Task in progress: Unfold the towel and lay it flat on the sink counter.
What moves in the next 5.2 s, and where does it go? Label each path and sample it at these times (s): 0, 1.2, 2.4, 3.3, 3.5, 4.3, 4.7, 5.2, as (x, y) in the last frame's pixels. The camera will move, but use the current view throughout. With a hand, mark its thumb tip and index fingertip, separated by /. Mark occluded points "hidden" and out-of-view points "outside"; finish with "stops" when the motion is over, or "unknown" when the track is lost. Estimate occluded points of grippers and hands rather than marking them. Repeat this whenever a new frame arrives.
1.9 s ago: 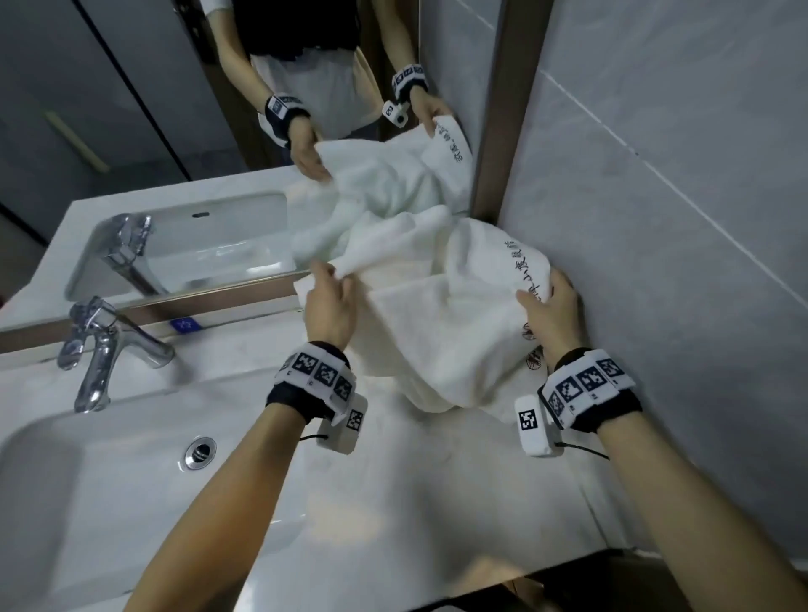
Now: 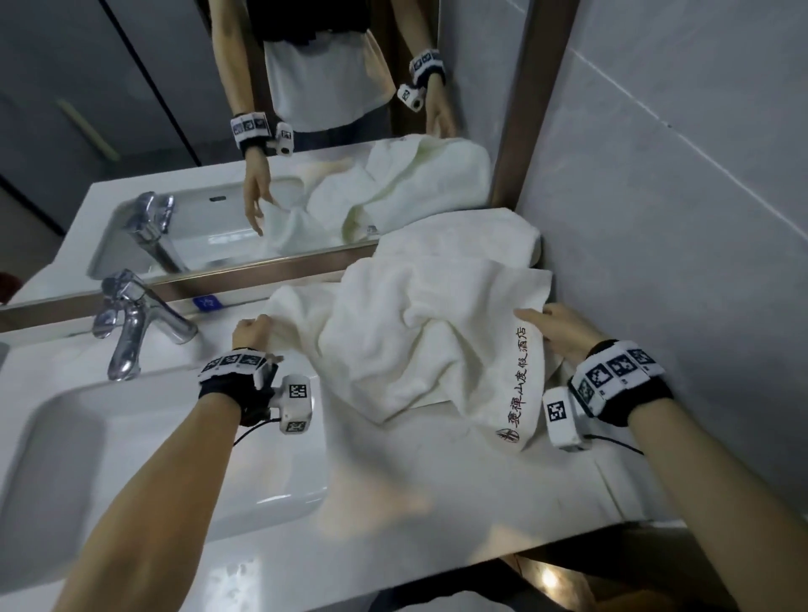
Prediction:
white towel with printed logo: (417, 341) (382, 351) (390, 361) (315, 376) (317, 368) (376, 364) (379, 365) (412, 335)
left hand: (269, 319)/(264, 325) (363, 345)/(362, 347) (363, 328)/(370, 348) (197, 286)/(224, 289) (154, 275)/(185, 281) (336, 300)/(342, 289) (348, 338)/(338, 328) (370, 377)/(369, 366)
right hand: (512, 313)/(518, 322) (405, 307)/(428, 324) (380, 295)/(359, 307) (361, 364)/(390, 355) (409, 351)/(450, 334) (374, 276)/(365, 252) (356, 274)/(359, 276) (427, 185)/(427, 182)

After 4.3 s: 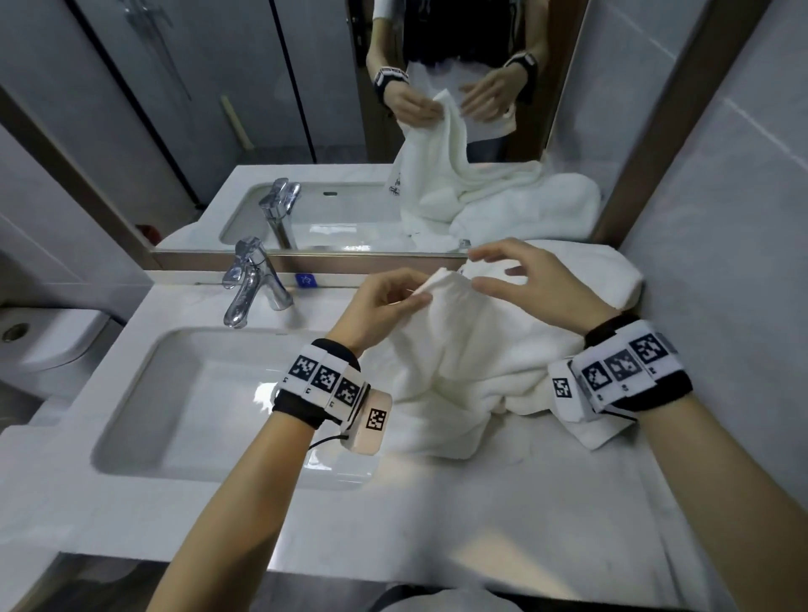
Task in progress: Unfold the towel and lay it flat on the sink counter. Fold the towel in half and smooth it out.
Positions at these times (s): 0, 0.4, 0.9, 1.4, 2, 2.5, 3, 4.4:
white towel with printed logo: (448, 366) (450, 368) (488, 348) (503, 343) (489, 292) (501, 344) (500, 343) (502, 350)
left hand: (430, 296)/(438, 287) (430, 334)/(423, 323) (440, 376)/(440, 366) (411, 377)/(402, 373) (314, 238)/(324, 242) (330, 268)/(355, 254) (378, 273)/(377, 263) (384, 357)/(373, 373)
right hand: (472, 281)/(467, 258) (455, 275)/(457, 278) (544, 205)/(542, 203) (606, 216)/(604, 214) (706, 171)/(691, 155) (644, 241)/(655, 216) (598, 260)/(601, 251) (598, 361)/(595, 364)

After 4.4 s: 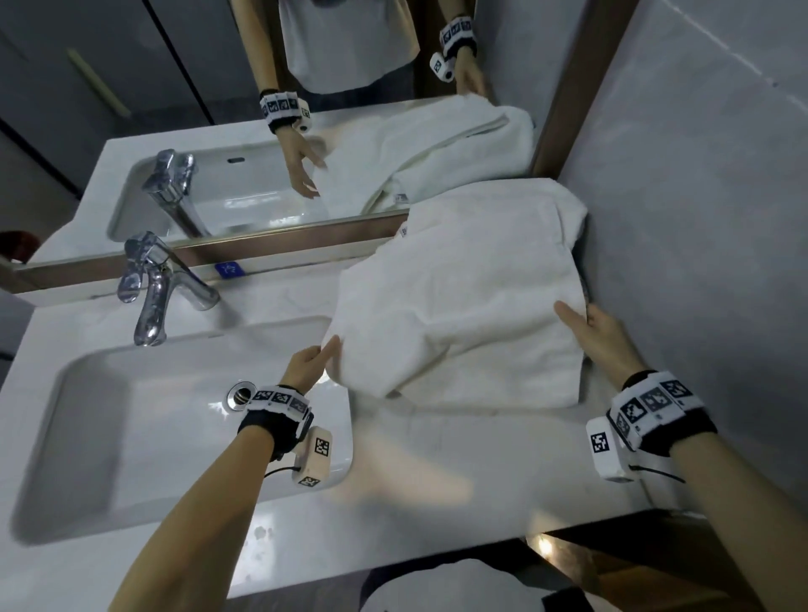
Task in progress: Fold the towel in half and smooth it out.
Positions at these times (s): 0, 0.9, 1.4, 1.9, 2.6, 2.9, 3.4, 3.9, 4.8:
white towel with printed logo: (461, 309) (463, 337) (463, 334) (465, 341) (469, 336) (463, 315) (449, 294) (449, 278) (440, 290)
left hand: (338, 340)/(330, 360) (342, 391)/(325, 382) (383, 434)/(376, 378) (341, 452)/(328, 463) (329, 432)/(321, 414) (308, 383)/(314, 375) (297, 283)/(300, 291) (326, 273)/(325, 284) (314, 292)/(301, 282)
right hand: (557, 304)/(553, 306) (573, 388)/(583, 382) (574, 416)/(571, 409) (588, 419)/(588, 422) (628, 414)/(601, 400) (601, 376)/(592, 346) (582, 230)/(573, 239) (548, 204)/(558, 224) (546, 226)/(551, 216)

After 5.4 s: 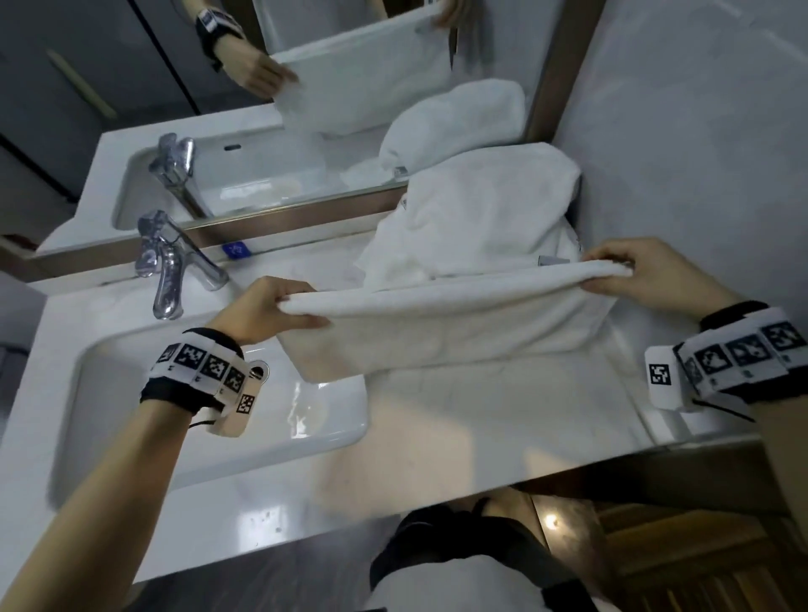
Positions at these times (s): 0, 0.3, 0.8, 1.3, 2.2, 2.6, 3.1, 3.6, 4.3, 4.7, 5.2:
white towel with printed logo: (454, 322) (474, 335) (490, 430) (494, 437) (489, 442) (486, 432) (484, 427) (479, 433) (482, 442) (471, 423) (446, 420)
left hand: (323, 323)/(320, 314) (330, 325)/(327, 310) (345, 549)/(369, 499) (426, 496)/(418, 471) (444, 538)/(449, 514) (448, 502)/(430, 485) (462, 412)/(450, 374) (380, 416)/(347, 394) (353, 440)/(345, 431) (385, 431)/(380, 419) (358, 410)/(360, 410)
right hand: (579, 287)/(575, 273) (598, 288)/(598, 275) (621, 421)/(600, 423) (577, 436)/(565, 422) (566, 487)/(552, 471) (548, 478)/(553, 455) (473, 406)/(466, 366) (552, 400)/(556, 362) (580, 399)/(579, 386) (513, 361)/(505, 339) (405, 441)/(392, 401)

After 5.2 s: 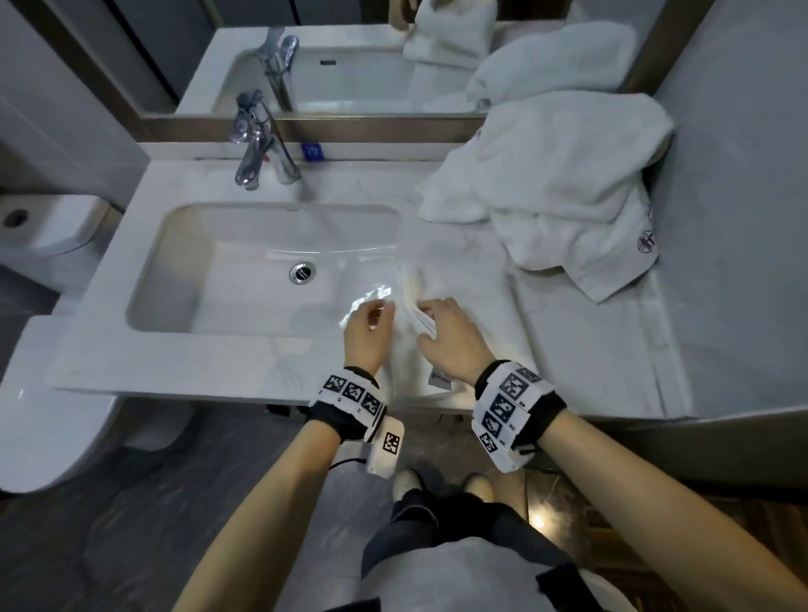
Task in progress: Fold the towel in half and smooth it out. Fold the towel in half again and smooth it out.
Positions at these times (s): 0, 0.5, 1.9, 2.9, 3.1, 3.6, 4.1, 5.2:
white towel with printed logo: (465, 322) (439, 329) (552, 345) (581, 319) (571, 350) stops
white towel with printed logo: (562, 158) (562, 158) (562, 158) (562, 158) (562, 158) (551, 150) (556, 132) (520, 238)
left hand: (388, 302)/(389, 307) (385, 315)/(395, 326) (549, 345)/(539, 303) (565, 295)/(566, 268) (541, 246)/(555, 227) (511, 215)/(508, 169) (490, 142)/(489, 138) (427, 243)/(410, 241)
right hand: (422, 334)/(419, 302) (471, 311)/(464, 293) (564, 350)/(569, 306) (587, 307)/(595, 278) (613, 265)/(607, 254) (602, 170)/(619, 174) (626, 100)/(636, 94) (597, 237)/(606, 236)

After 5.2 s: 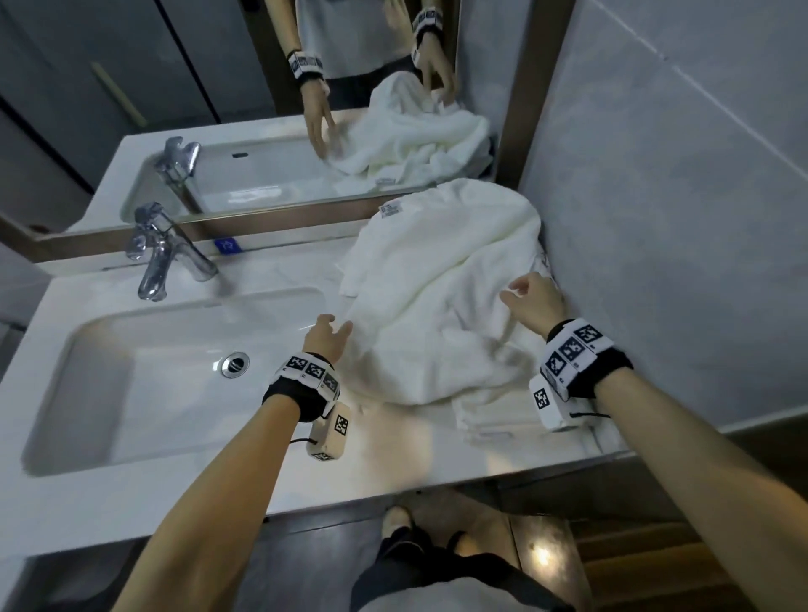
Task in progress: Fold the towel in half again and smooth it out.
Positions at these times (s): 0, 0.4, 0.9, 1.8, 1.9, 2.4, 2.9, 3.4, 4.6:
white towel with printed logo: (436, 303) (440, 305) (424, 314) (427, 312) (427, 318) (424, 327) (429, 335) (426, 311) (436, 287)
left hand: (348, 323)/(333, 322) (366, 351)/(356, 356) (325, 351)/(317, 370) (313, 344)/(303, 360) (341, 371)/(318, 376) (342, 436)/(334, 399) (293, 393)/(291, 386) (284, 369)/(284, 372) (373, 271)/(350, 265)
right hand: (500, 294)/(510, 291) (482, 340)/(495, 347) (497, 307)/(493, 312) (498, 353)/(495, 340) (500, 372)/(509, 351) (513, 412)/(526, 359) (557, 397)/(520, 358) (540, 342)/(561, 369) (503, 260)/(522, 251)

